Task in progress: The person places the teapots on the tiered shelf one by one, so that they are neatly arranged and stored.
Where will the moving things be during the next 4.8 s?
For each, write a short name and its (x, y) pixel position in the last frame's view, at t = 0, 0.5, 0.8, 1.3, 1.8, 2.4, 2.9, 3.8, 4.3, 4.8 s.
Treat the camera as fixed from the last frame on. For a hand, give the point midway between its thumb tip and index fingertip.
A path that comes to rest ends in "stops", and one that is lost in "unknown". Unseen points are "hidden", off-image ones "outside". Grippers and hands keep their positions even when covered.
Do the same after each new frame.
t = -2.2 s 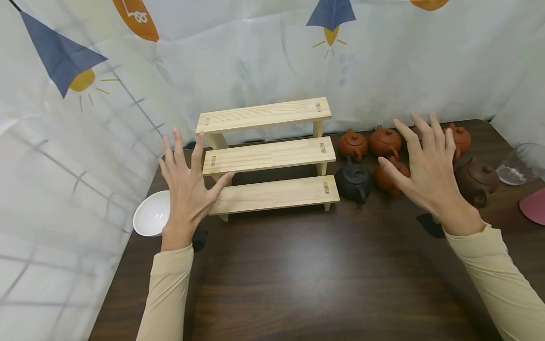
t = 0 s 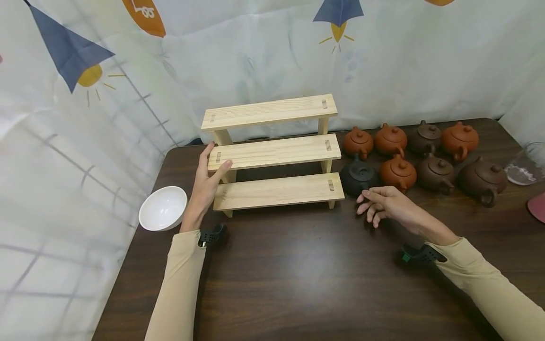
black clay teapot: (359, 177) (358, 178) (363, 172) (376, 131) (299, 113) (241, 106) (229, 103) stops
right hand: (354, 198) (356, 197) (371, 190) (382, 156) (304, 137) (236, 124) (221, 119) (211, 120) (242, 138) (322, 200)

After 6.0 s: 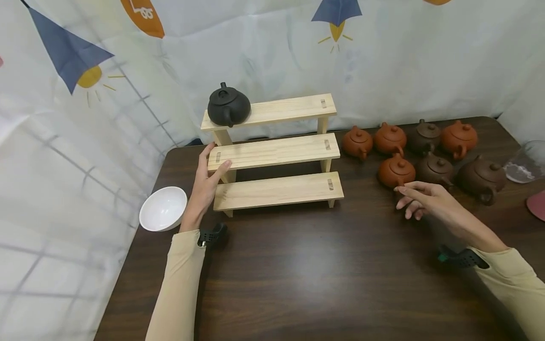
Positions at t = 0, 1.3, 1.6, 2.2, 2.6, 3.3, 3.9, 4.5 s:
red-orange clay teapot: (397, 172) (396, 174) (398, 173) (364, 135) (302, 106) (276, 97) stops
right hand: (394, 189) (389, 190) (393, 193) (368, 160) (305, 125) (272, 108) (261, 109) (271, 109)

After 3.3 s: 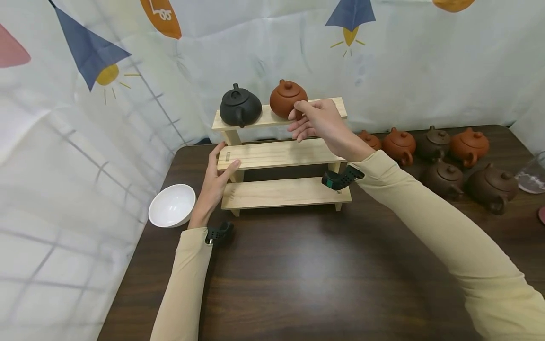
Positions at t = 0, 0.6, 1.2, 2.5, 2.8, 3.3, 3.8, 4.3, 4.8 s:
brown clay teapot: (444, 178) (444, 178) (444, 178) (444, 178) (444, 178) (440, 178) (441, 178) (446, 174) (411, 138)
right hand: (284, 109) (273, 111) (283, 111) (473, 186) (463, 191) (444, 193) (445, 195) (453, 190) (430, 150)

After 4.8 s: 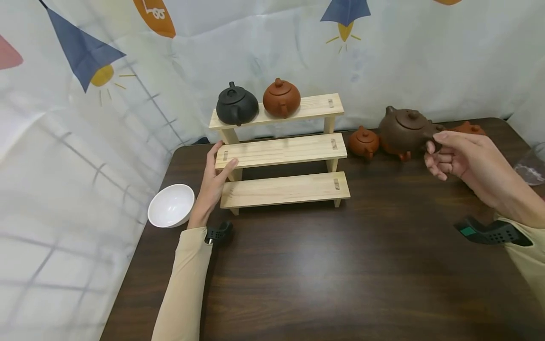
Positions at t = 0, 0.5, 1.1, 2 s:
brown clay teapot: (406, 132) (349, 97) (328, 89) hidden
right hand: (427, 144) (369, 104) (337, 93) unknown

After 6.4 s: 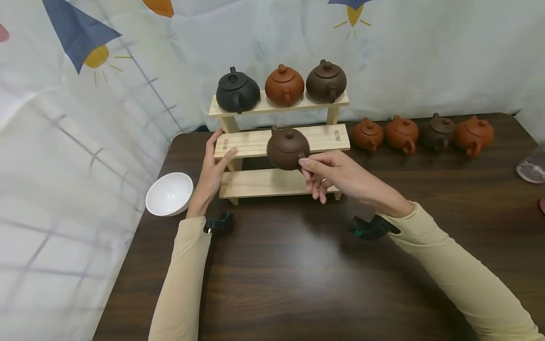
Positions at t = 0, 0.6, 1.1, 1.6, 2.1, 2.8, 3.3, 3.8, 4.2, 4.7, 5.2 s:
large brown clay teapot: (288, 149) (257, 138) (251, 138) (242, 138) stops
small red-orange clay teapot: (367, 134) (367, 134) (367, 134) (367, 134) (367, 134) (367, 134) (367, 134) (367, 134) (367, 134) (367, 133) (385, 117)
right hand: (298, 172) (261, 159) (247, 158) (228, 163) (232, 161) (353, 134) (382, 146) (365, 145) (359, 144) (369, 141) (398, 134)

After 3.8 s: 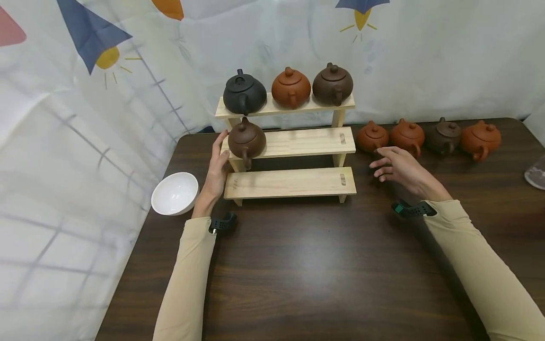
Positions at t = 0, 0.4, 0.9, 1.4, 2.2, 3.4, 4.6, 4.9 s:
small red-orange clay teapot: (372, 137) (372, 137) (373, 136) (392, 120) (298, 144) (291, 137) stops
right hand: (370, 148) (364, 147) (374, 144) (403, 138) (306, 154) (277, 155) (416, 152) (409, 152)

